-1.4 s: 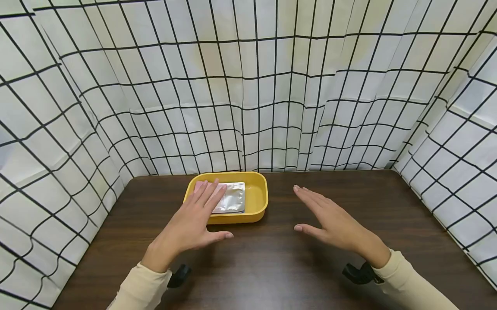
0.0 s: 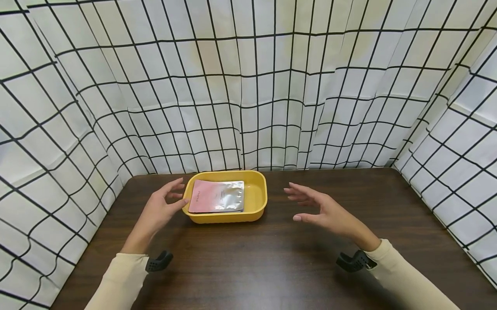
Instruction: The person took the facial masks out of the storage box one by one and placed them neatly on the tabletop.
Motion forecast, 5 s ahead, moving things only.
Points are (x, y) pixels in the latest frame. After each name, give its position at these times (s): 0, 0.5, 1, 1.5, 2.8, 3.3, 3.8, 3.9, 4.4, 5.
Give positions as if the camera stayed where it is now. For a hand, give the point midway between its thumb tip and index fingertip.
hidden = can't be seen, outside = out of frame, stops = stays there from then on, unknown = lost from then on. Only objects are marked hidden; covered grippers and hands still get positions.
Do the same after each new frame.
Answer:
right hand: (282, 201) (276, 200) (267, 197) (252, 189) (223, 187) (217, 185) (215, 184) (214, 184) (218, 181) (222, 188)

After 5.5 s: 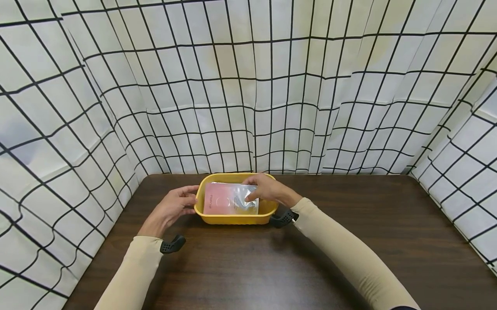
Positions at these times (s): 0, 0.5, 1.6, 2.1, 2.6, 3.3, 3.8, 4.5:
pink and silver facial mask packet: (231, 199) (230, 199) (236, 191) (241, 186) (247, 186) (262, 185) (280, 185) (302, 192)
right hand: (233, 195) (232, 193) (239, 181) (245, 178) (251, 177) (267, 176) (285, 176) (306, 181)

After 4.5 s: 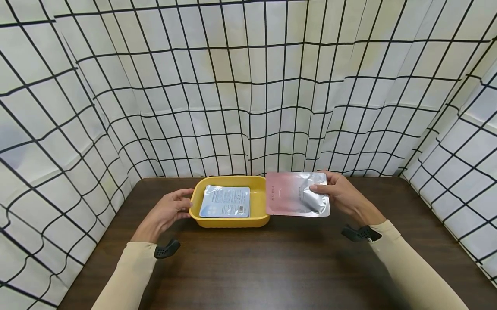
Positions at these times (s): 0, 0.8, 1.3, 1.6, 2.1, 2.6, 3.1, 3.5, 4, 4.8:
pink and silver facial mask packet: (297, 194) (299, 206) (298, 211) stops
right hand: (301, 184) (307, 193) (305, 198) (306, 199) (304, 201) (304, 201) (304, 200) (304, 200) (303, 192) (288, 183)

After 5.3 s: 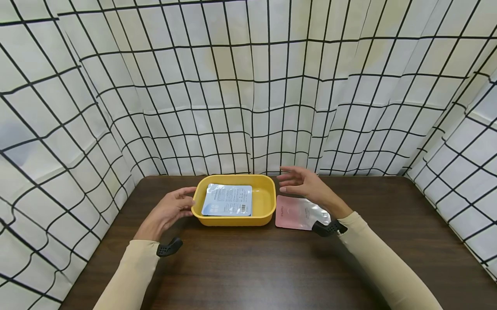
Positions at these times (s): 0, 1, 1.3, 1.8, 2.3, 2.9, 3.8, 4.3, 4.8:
right hand: (270, 179) (246, 181) (240, 181) (234, 185) (227, 188) stops

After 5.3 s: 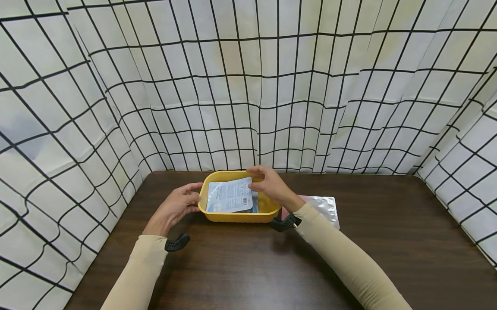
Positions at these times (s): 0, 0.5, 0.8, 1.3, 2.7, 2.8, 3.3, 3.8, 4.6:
light blue facial mask packet with barcode: (231, 195) (230, 195) (229, 196) (231, 198) (240, 189) (242, 189) (251, 185) (261, 185) (284, 188)
right hand: (238, 178) (237, 181) (233, 191) (233, 198) (243, 181) (245, 180) (254, 176) (266, 176) (288, 178)

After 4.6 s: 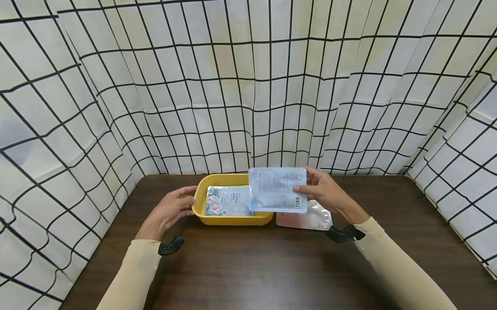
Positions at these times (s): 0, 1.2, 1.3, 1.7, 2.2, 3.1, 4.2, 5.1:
light blue facial mask packet with barcode: (278, 189) (324, 201) (328, 202) (340, 204) (351, 209) (359, 213) stops
right hand: (282, 180) (328, 192) (331, 193) (343, 195) (353, 198) (359, 201) (358, 204) (336, 186)

